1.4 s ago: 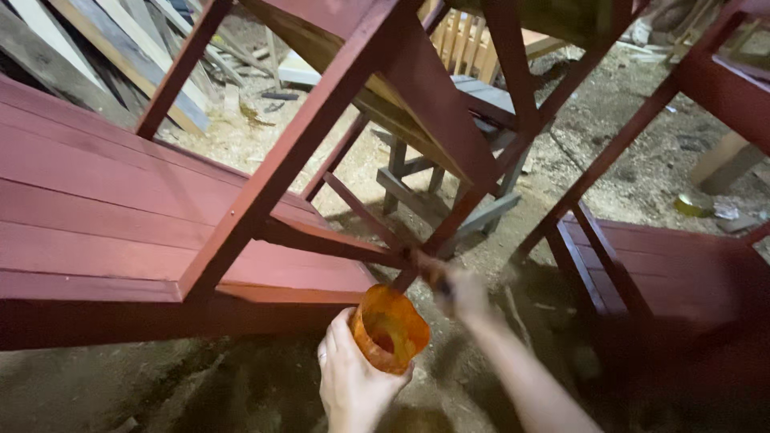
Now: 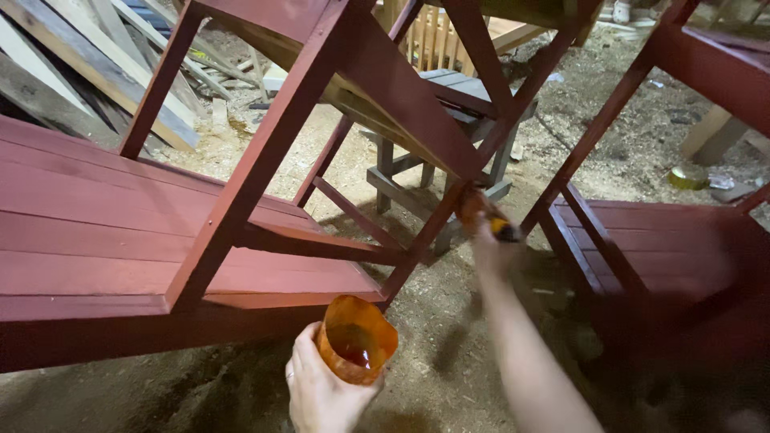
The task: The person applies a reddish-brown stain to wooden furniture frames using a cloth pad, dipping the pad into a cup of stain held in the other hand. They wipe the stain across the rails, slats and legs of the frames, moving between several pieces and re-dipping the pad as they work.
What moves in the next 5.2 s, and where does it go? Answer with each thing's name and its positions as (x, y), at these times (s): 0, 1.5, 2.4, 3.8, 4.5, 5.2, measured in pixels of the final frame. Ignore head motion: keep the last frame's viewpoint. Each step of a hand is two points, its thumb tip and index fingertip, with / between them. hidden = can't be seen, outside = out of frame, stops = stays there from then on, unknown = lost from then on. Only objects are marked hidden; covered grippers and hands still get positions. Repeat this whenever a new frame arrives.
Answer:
orange plastic stain cup: (355, 342) (351, 340) (317, 335) (343, 330) (365, 317) (734, 234)
stain brush with yellow and black handle: (485, 216) (501, 201) (448, 287) (393, 317) (499, 286) outside
left hand: (382, 367)/(316, 318) (376, 355)/(313, 312) (346, 355)/(276, 322) (369, 361)/(300, 313) (402, 347)/(321, 286) (740, 312)/(592, 86)
right hand: (481, 213)/(483, 208) (494, 179)/(492, 183) (451, 269)/(454, 277) (392, 309)/(373, 304) (482, 293)/(485, 272) outside

